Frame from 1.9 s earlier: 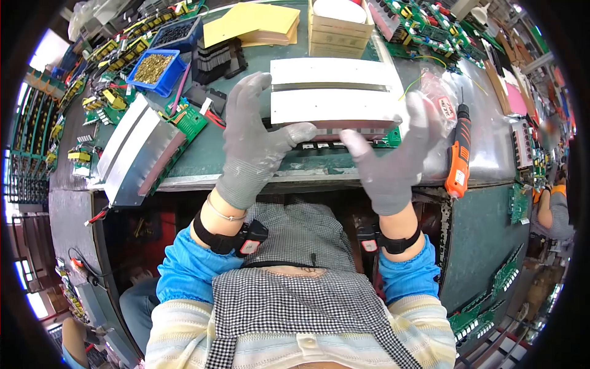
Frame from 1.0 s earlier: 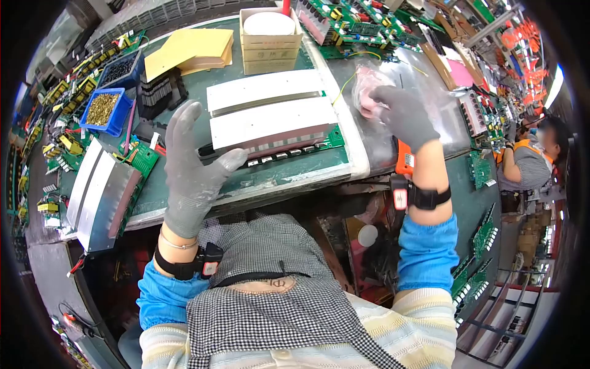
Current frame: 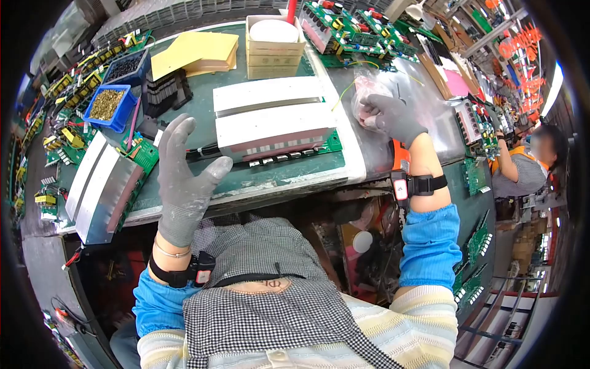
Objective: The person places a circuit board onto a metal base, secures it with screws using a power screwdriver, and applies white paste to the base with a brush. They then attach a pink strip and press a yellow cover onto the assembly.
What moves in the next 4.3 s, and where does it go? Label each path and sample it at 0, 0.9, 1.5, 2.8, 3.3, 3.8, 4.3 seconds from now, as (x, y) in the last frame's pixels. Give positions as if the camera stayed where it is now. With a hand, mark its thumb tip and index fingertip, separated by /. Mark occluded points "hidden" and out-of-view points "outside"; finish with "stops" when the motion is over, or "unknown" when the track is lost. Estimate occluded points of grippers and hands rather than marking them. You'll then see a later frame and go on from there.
pink strip: hidden hidden (389, 92) (256, 66) (264, 56) (269, 78) hidden
left hand: (227, 161)/(193, 123) (227, 166)/(195, 129) (224, 137)/(196, 87) (235, 41)/(250, 55) (236, 63)/(237, 60) (234, 80)/(238, 77) (229, 85)/(239, 82)
right hand: (365, 120)/(360, 107) (374, 113)/(371, 99) (402, 87)/(395, 71) (307, 54)/(275, 23) (301, 43)/(275, 20) (298, 67)/(271, 55) (302, 72)/(278, 58)

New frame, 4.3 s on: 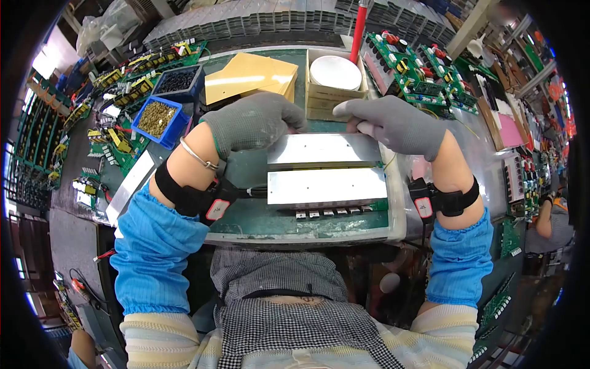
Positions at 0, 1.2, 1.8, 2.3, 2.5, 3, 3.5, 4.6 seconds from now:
yellow cover sheet: (240, 79) (240, 79) (240, 79) (240, 79) (244, 73) (236, 49) (344, 160) (331, 163)
left hand: (285, 136)/(296, 130) (294, 159)/(290, 139) (311, 162)/(308, 133) (245, 115)/(236, 79) (233, 105)/(225, 79) (209, 38)/(207, 35) (324, 131)/(318, 102) (280, 156)/(273, 133)
right hand: (362, 130)/(339, 110) (362, 166)/(357, 109) (334, 163)/(319, 112) (371, 156)/(363, 105) (375, 163)/(367, 110) (393, 152)/(398, 92) (401, 144)/(402, 114) (382, 149)/(378, 132)

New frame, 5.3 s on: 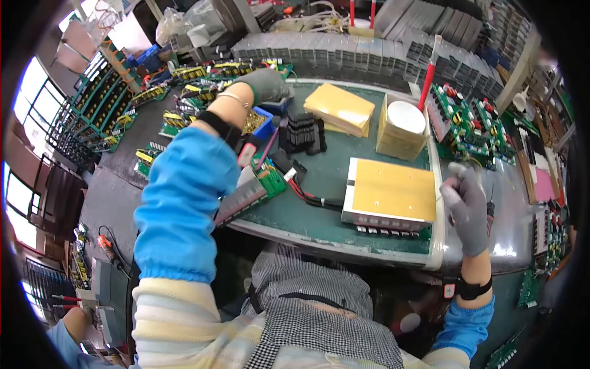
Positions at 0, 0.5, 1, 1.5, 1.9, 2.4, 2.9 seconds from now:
small black screw: hidden hidden hidden hidden (370, 160) (375, 166) (378, 171)
left hand: (289, 96)/(281, 96) (270, 100)/(264, 97) (268, 85)/(266, 87) (345, 71)/(351, 75) (358, 153)/(370, 155) (329, 161)/(344, 162) (333, 164)/(345, 165)
right hand: (447, 191)/(448, 171) (456, 210)/(461, 186) (455, 217)/(459, 194) (449, 196)/(453, 165) (391, 177)/(394, 140) (369, 167)/(368, 141) (384, 163)/(382, 150)

